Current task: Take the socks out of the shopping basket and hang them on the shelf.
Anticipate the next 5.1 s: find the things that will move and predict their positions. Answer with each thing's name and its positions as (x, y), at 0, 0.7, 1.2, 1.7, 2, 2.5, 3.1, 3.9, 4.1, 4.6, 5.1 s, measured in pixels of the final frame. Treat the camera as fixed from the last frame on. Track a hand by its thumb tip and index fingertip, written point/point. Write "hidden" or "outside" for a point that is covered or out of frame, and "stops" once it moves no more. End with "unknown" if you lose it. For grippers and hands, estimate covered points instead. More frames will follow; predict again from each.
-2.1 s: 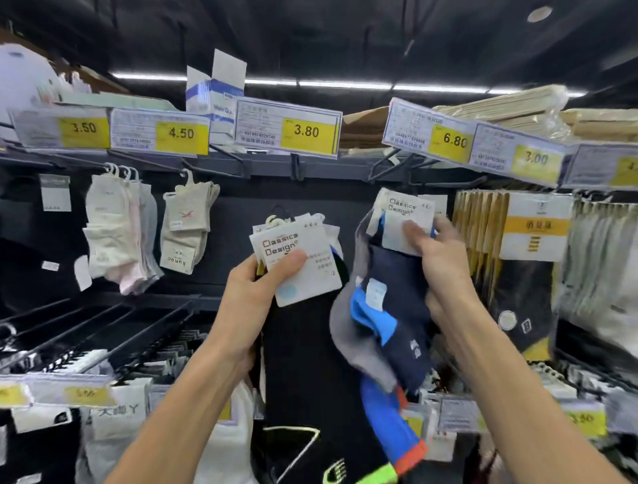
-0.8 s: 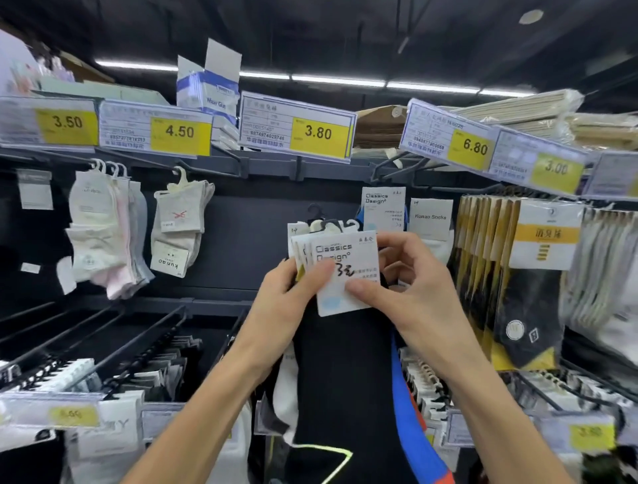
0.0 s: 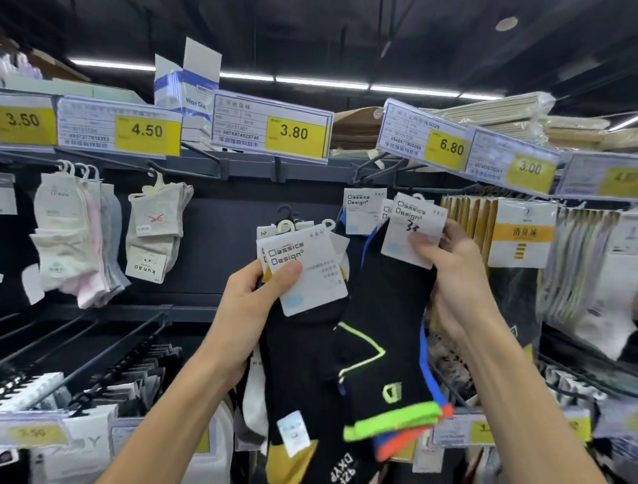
black socks with neon green trim: (391, 319) (376, 261) (379, 260) (391, 275) (386, 319) (381, 331) (378, 334) (360, 256) (365, 264) (355, 233) (355, 233)
blue and black socks with orange trim: (424, 354) (395, 294) (401, 294) (362, 216) stops
black socks with yellow heel: (304, 359) (316, 367) (320, 365) (324, 359) (342, 369) (349, 381) (357, 387) (326, 378) (323, 378) (338, 372) (340, 370)
left hand: (296, 260)/(309, 252) (305, 265)/(321, 258) (312, 263)/(323, 260) (305, 264)/(316, 263) (339, 265)/(335, 260) (353, 287)/(346, 263) (350, 295)/(341, 269) (320, 301)/(308, 268) (319, 299)/(307, 269) (327, 294)/(333, 269) (308, 282)/(326, 288)
right hand: (408, 234)/(414, 215) (378, 205)/(386, 182) (385, 210)/(393, 181) (411, 206)/(410, 211) (355, 257)/(354, 246) (343, 256)/(340, 253) (342, 259)/(340, 261) (376, 171)/(380, 161) (380, 182)/(375, 176) (341, 287)/(343, 273) (355, 285)/(352, 265)

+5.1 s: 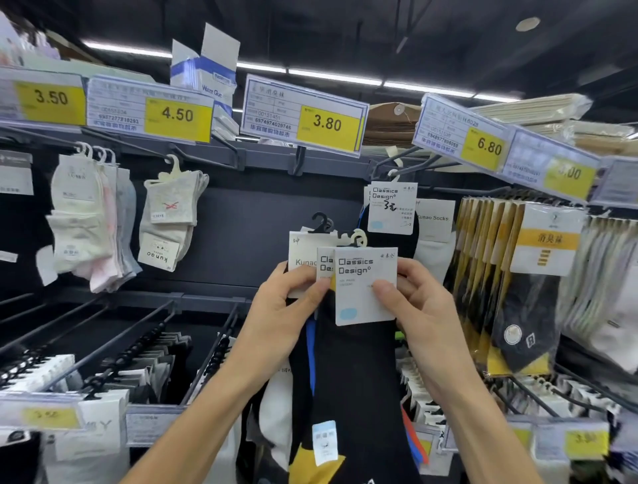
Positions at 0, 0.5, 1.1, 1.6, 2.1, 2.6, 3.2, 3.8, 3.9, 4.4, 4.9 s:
black socks with yellow heel: (359, 369) (407, 260) (384, 262) (400, 202) stops
plain black Kunao socks: hidden (317, 364) (303, 358) (315, 352) (318, 343) (416, 354) (482, 316) (439, 257) (438, 254) (465, 218) hidden
grey and white ankle socks: hidden (364, 369) (355, 366) (281, 374) (272, 347) (352, 347) (405, 341) (418, 342) (416, 342) (446, 344) (461, 299)
black and white socks with 3.8 label: hidden hidden hidden hidden hidden hidden hidden hidden hidden (398, 366) (405, 328)
left hand: (331, 278)/(348, 285) (322, 289)/(335, 273) (306, 292)/(241, 226) (307, 298)/(301, 245) (285, 258)/(302, 247) (380, 268)/(386, 255) (426, 276)/(422, 264) (433, 277)/(428, 262) (430, 276)/(425, 261) (426, 254)/(443, 253) (411, 256)/(413, 250)
right hand: (378, 284)/(374, 263) (437, 201)/(434, 186) (404, 219)/(430, 189) (303, 273)/(311, 242) (315, 271)/(320, 244) (425, 270)/(425, 245) (484, 239)/(496, 221) (433, 232)/(438, 213) (436, 228)/(444, 215) (472, 265)/(469, 251) (491, 237)/(493, 226)

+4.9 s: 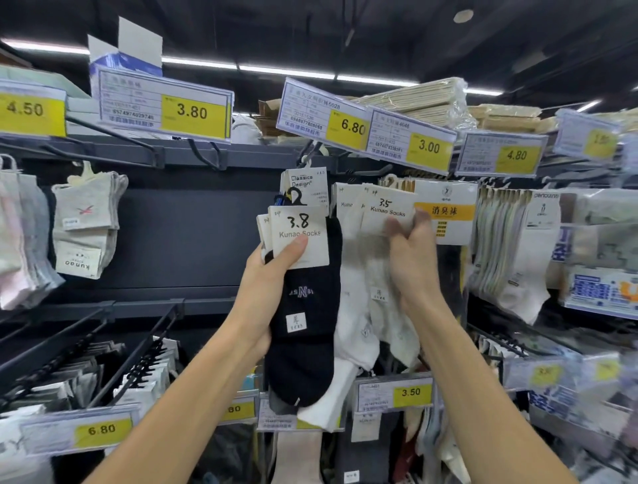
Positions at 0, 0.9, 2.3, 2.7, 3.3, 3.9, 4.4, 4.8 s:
grey and white ankle socks: (377, 274) (354, 254) (327, 230) stops
black and white socks with 3.8 label: (304, 304) (303, 314) (351, 253) (359, 267) stops
left hand: (306, 237)/(311, 231) (306, 244)/(311, 234) (356, 367)/(346, 357) (398, 403)/(406, 390) outside outside outside outside
right hand: (391, 214)/(392, 204) (357, 219)/(371, 195) (365, 213)/(386, 179) (409, 401)/(402, 369) unknown

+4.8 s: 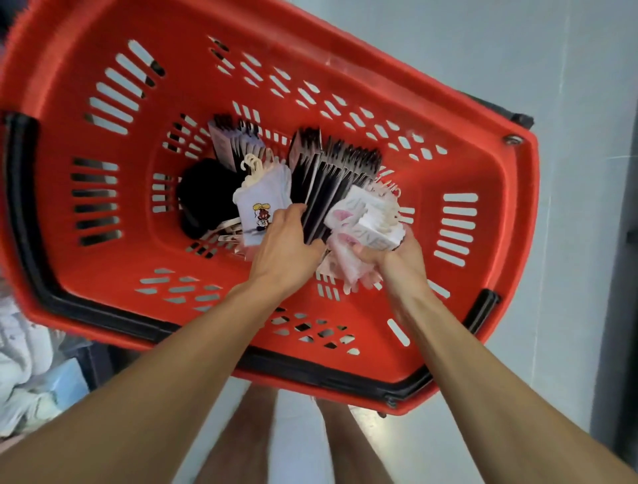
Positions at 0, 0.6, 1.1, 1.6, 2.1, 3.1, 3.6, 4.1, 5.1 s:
bunch of white socks with pink sticker: (364, 230) (344, 282) (334, 262) (341, 266) hidden hidden hidden hidden hidden
pale blue cartoon socks: (262, 208) (262, 208) (271, 211) (261, 193) hidden hidden hidden hidden hidden
left hand: (317, 237)/(302, 199) (305, 298)/(333, 266) (274, 196)/(242, 200) (269, 181)/(245, 166) unknown
right hand: (354, 255)/(375, 222) (317, 301)/(338, 254) (319, 279)/(334, 240) (313, 302)/(338, 229) unknown

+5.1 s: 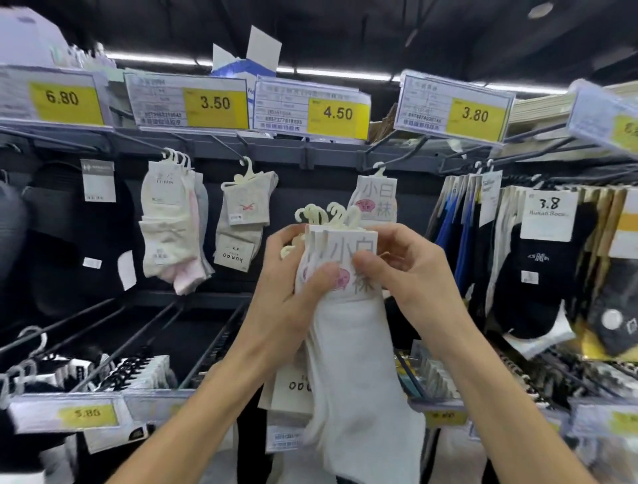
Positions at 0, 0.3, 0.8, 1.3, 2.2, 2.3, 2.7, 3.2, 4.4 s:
bunch of white socks with pink sticker: (357, 344) (357, 346) (388, 240) (381, 250) (395, 247) (391, 246) (386, 252) (376, 237) (376, 237)
pale blue cartoon socks: hidden hidden hidden hidden (286, 308) (286, 307) (276, 313) (251, 308) (236, 213)
cream Kunao socks: hidden hidden hidden hidden hidden hidden hidden (216, 248) (137, 264)
left hand: (340, 259)/(349, 234) (329, 254)/(346, 235) (315, 246)/(325, 235) (303, 250)/(315, 239) (289, 273)/(266, 216) (288, 275)/(256, 212) (283, 283)/(240, 215) (278, 276)/(202, 185) (125, 224)/(120, 189)
right hand: (352, 253)/(355, 235) (362, 257)/(356, 241) (411, 184)/(413, 168) (399, 197)/(419, 169) (426, 189)/(428, 168) (418, 184)/(418, 160) (399, 194)/(405, 169) (265, 251)/(273, 222) (252, 166)/(255, 144)

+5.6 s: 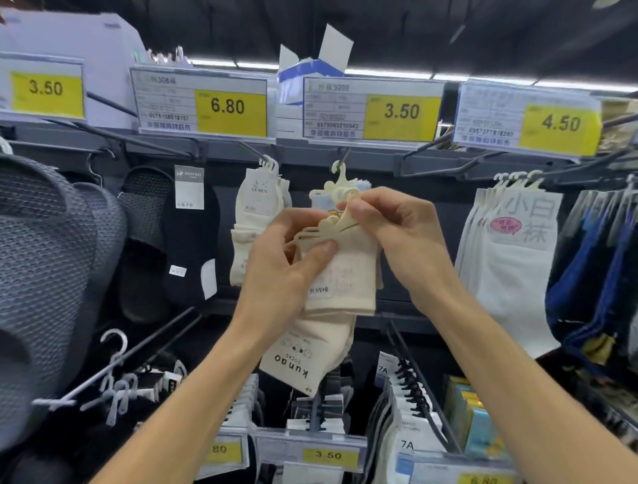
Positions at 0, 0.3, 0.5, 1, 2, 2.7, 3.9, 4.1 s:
cream Kunao socks: (329, 294) (333, 296) (330, 296) (331, 293) (325, 234) hidden hidden hidden
left hand: (336, 240)/(332, 219) (328, 231)/(322, 228) (318, 227)/(317, 230) (317, 225)/(317, 230) (332, 330)/(317, 291) outside unknown
right hand: (352, 201)/(339, 210) (347, 202)/(335, 209) (340, 203)/(329, 209) (345, 196)/(332, 207) (343, 171)/(335, 183) outside unknown

